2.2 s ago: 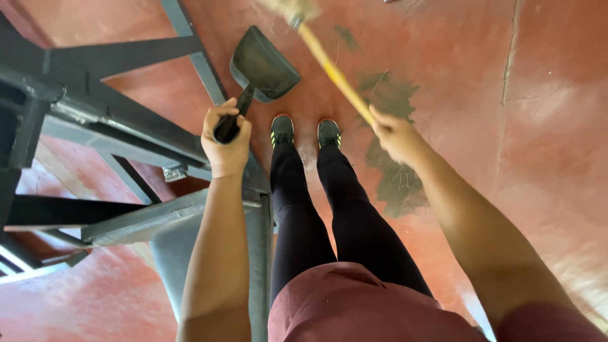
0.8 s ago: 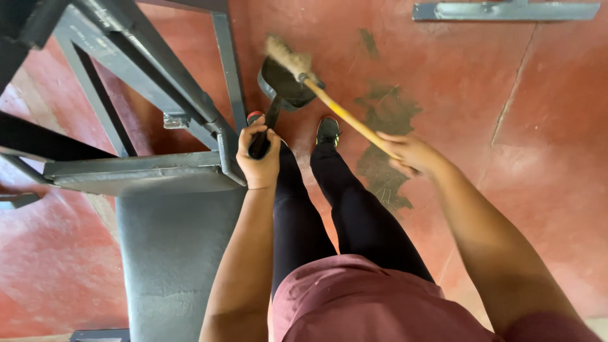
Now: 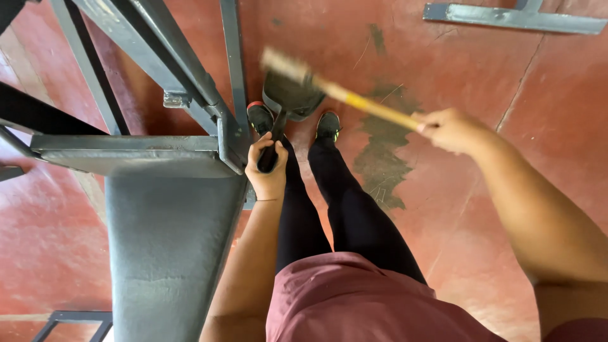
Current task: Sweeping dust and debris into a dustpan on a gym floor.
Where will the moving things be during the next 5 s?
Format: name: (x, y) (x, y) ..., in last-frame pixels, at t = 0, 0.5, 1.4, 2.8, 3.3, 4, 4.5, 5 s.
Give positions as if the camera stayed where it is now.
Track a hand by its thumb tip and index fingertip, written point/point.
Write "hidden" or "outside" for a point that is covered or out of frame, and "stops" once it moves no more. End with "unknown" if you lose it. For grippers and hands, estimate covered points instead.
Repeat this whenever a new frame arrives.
black long-handled dustpan: (289, 99) (286, 98) (266, 74) (267, 90) (271, 101) (272, 105) (292, 98) (337, 75)
straw broom with yellow wooden handle: (348, 97) (341, 102) hidden (322, 87) (310, 15) (319, 109) (376, 77) (406, 92)
left hand: (278, 143)/(272, 144) (281, 144)/(275, 145) (279, 157)/(264, 157) (277, 152)/(262, 155) (272, 183)/(262, 189) (277, 166)/(267, 173) (276, 167)/(270, 171) (297, 136)/(295, 137)
right hand: (421, 128)/(422, 122) (407, 127)/(407, 123) outside (377, 112)/(366, 101) (352, 60)/(346, 50) (363, 156)/(357, 150) (397, 148)/(404, 134) (426, 157)/(427, 145)

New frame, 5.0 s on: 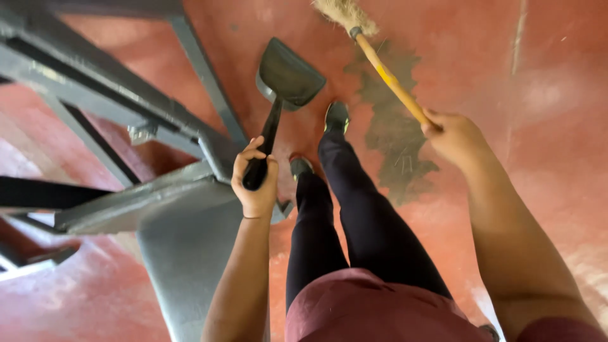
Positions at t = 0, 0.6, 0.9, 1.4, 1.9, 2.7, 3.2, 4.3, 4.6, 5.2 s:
black long-handled dustpan: (286, 81) (284, 86) (283, 90) (285, 87) (275, 97) (278, 92) (272, 102) (302, 101) (303, 101) (302, 111)
straw broom with yellow wooden handle: (379, 66) (377, 66) (328, 102) (346, 84) (338, 69) (306, 115) (304, 120) (319, 107) (318, 104) (318, 115)
left hand: (269, 157)/(264, 160) (279, 147)/(272, 150) (286, 144)/(279, 147) (297, 145)/(288, 145) (290, 147)/(280, 146) (286, 140)/(277, 139) (295, 142)/(271, 122) (304, 135)/(300, 137) (300, 139)/(296, 141) (308, 155)/(293, 157)
right hand: (426, 130)/(424, 115) (417, 134)/(413, 117) (362, 164)/(359, 160) (367, 152)/(363, 144) (353, 142)/(354, 135) (318, 170)/(324, 154) (313, 158)/(319, 143) (315, 179)/(326, 158) (313, 180)/(322, 159) (314, 195)/(327, 173)

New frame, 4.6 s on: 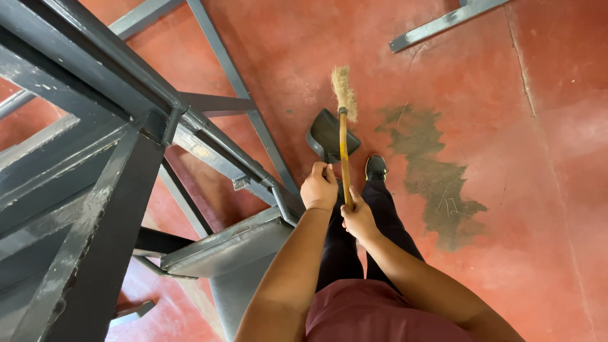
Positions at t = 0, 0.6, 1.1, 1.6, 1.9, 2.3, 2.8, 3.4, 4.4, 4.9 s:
black long-handled dustpan: (330, 139) (327, 143) (318, 134) (323, 137) (328, 150) (333, 156) (342, 155) (358, 150) (356, 157) (361, 159)
straw broom with yellow wooden handle: (344, 143) (345, 152) (351, 135) (368, 124) (356, 132) (415, 168) (358, 127) (482, 170) (459, 173) (407, 190)
left hand: (329, 168)/(326, 171) (334, 177)/(323, 181) (325, 211)/(295, 185) (307, 198)/(303, 193) (305, 215)/(301, 212) (305, 215)/(301, 214) (313, 216)/(311, 214) (330, 213)/(328, 204) (343, 202)/(340, 200) (350, 198)/(348, 195)
right hand: (344, 206)/(351, 189) (345, 220)/(356, 201) (374, 187)/(377, 174) (390, 190)/(394, 178) (381, 172)/(384, 170) (456, 221)/(447, 208) (380, 177)/(376, 176) (485, 220)/(484, 213) (476, 223)/(478, 225) (424, 249)/(421, 235)

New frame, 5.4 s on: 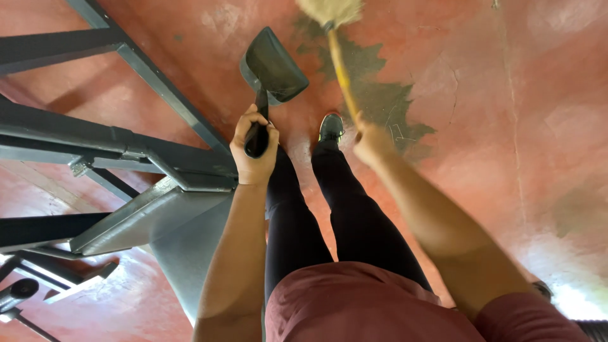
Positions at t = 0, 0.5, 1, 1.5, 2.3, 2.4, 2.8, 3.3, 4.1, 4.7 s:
black long-handled dustpan: (272, 72) (272, 67) (267, 63) (259, 66) (249, 66) (256, 59) (255, 63) (257, 72) (253, 87) (257, 92)
straw broom with yellow wooden handle: (340, 68) (413, 75) (339, 106) (337, 88) (300, 98) (321, 85) (303, 97) (350, 35) (300, 105) (315, 74)
left hand: (271, 128)/(265, 126) (270, 125)/(263, 122) (273, 123)/(266, 122) (274, 122)/(267, 118) (277, 107)/(269, 103) (276, 109)/(268, 104) (284, 107)/(275, 104) (277, 129)/(267, 127) (277, 129)/(270, 128) (265, 152)/(258, 155)
right hand: (360, 136)/(359, 115) (421, 146)/(430, 129) (361, 172)/(366, 155) (349, 151)/(356, 144) (351, 153)/(345, 137) (372, 148)/(371, 126) (340, 150)/(338, 133) (374, 96)/(377, 77) (336, 145)/(333, 137) (350, 131)/(347, 113)

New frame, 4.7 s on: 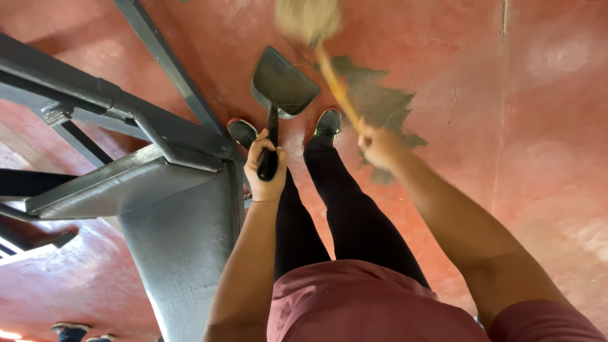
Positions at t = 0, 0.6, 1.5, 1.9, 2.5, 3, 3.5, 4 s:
black long-handled dustpan: (281, 89) (270, 105) (267, 112) (258, 105) (248, 118) (251, 119) (271, 114) (278, 99)
straw broom with yellow wooden handle: (333, 82) (307, 121) (329, 109) (296, 60) (340, 76) (325, 87) (399, 58) (350, 120)
left hand: (279, 150)/(272, 151) (286, 151)/(280, 150) (269, 174)/(263, 177) (250, 192)/(244, 196) (239, 205)/(233, 211) (240, 202)/(233, 207) (255, 192)/(247, 191) (271, 164)/(264, 168)
right hand: (359, 142)/(358, 124) (345, 168)/(341, 155) (380, 175)/(374, 152) (336, 132)/(331, 121) (381, 120)/(382, 111) (362, 132)/(364, 120) (412, 108)/(410, 102) (392, 180)/(390, 174)

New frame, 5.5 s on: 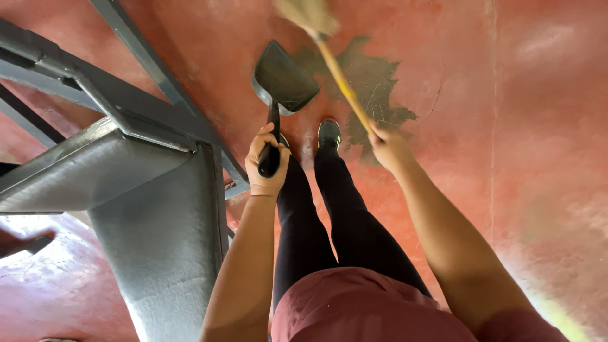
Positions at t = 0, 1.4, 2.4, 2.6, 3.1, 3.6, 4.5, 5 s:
black long-handled dustpan: (282, 83) (289, 84) (287, 89) (286, 88) (291, 88) (289, 88) (293, 103) (299, 110)
straw broom with yellow wooden handle: (343, 84) (446, 36) (338, 111) (364, 101) (351, 113) (345, 114) (350, 118) (346, 102)
left hand: (283, 146)/(275, 148) (285, 145)/(278, 145) (275, 142)/(267, 142) (275, 140)/(267, 141) (270, 140)/(263, 143) (271, 137)/(263, 139) (287, 145)/(280, 143) (304, 145)/(297, 143)
right hand: (372, 135)/(369, 124) (448, 94)/(447, 92) (373, 170)/(365, 163) (413, 166)/(409, 156) (395, 168)/(388, 156) (388, 179)/(384, 161) (399, 166)/(395, 160) (361, 149)/(362, 134)

